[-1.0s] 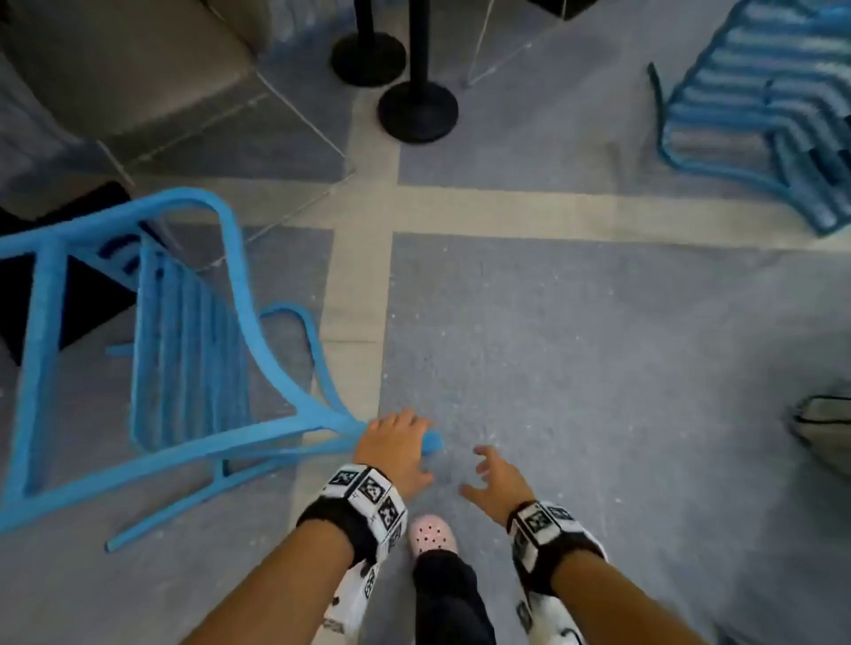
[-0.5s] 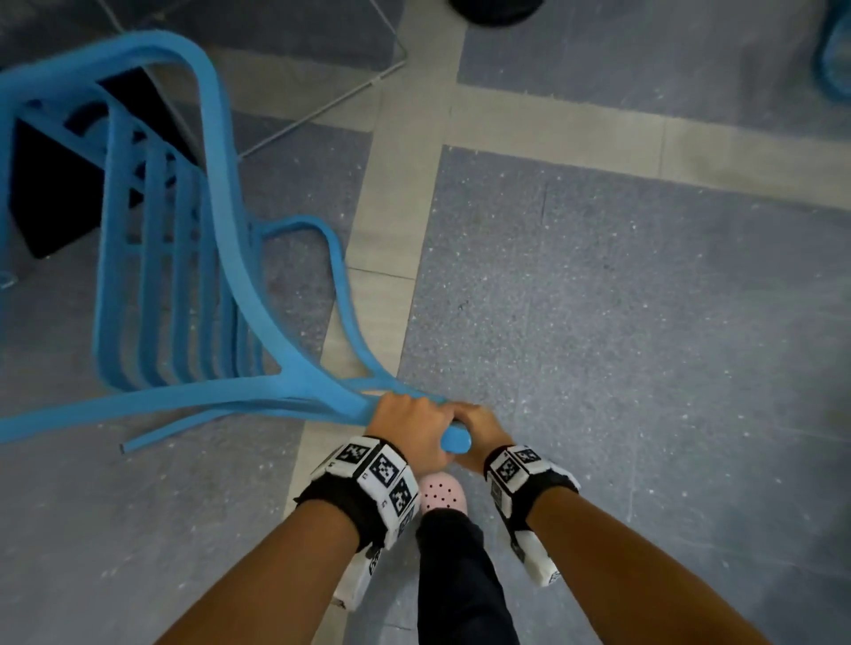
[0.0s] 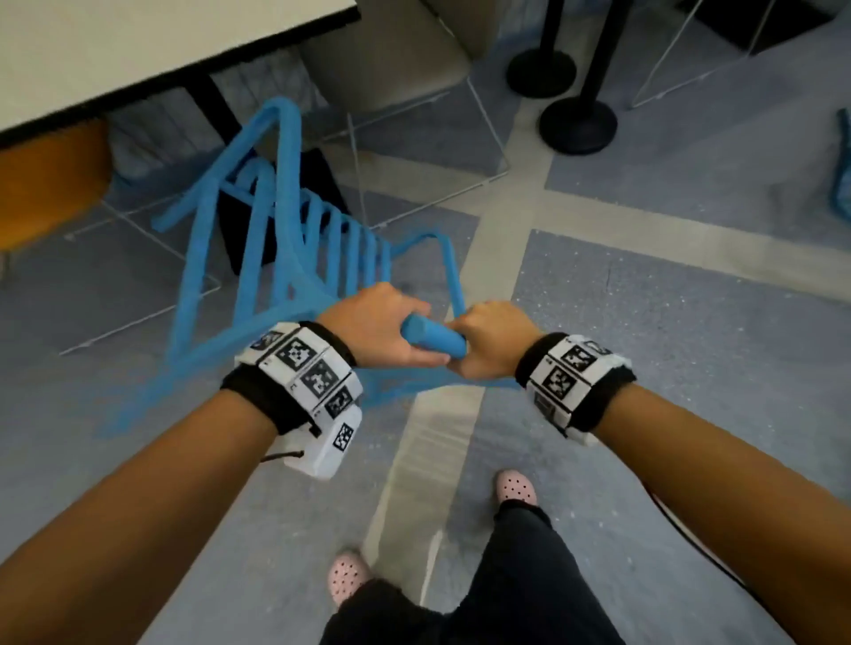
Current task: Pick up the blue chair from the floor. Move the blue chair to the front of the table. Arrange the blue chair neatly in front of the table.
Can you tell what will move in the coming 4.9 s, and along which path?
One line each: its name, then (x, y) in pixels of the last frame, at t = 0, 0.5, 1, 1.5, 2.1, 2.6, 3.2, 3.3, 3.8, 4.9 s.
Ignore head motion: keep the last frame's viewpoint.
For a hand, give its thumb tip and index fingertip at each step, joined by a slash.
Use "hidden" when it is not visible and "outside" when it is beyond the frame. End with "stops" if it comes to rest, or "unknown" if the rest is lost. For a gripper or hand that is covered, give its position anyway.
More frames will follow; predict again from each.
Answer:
blue slatted armchair: (303, 266) (81, 330) (17, 360) outside outside (87, 453) (151, 282) (153, 270) (153, 276) (141, 235)
left hand: (454, 363)/(410, 346) outside outside outside outside (52, 553)/(40, 563) (130, 382)/(96, 373) (128, 366)/(94, 355) (81, 352)/(96, 367) (66, 292)/(104, 293)
right hand: (447, 359)/(445, 348) (315, 392)/(331, 372) (90, 416)/(121, 400) (98, 426)/(114, 418) (135, 491)/(139, 485) (244, 472)/(248, 462) (255, 292)/(262, 280) (250, 286)/(261, 266) (272, 298)/(290, 287) (267, 243)/(281, 238)

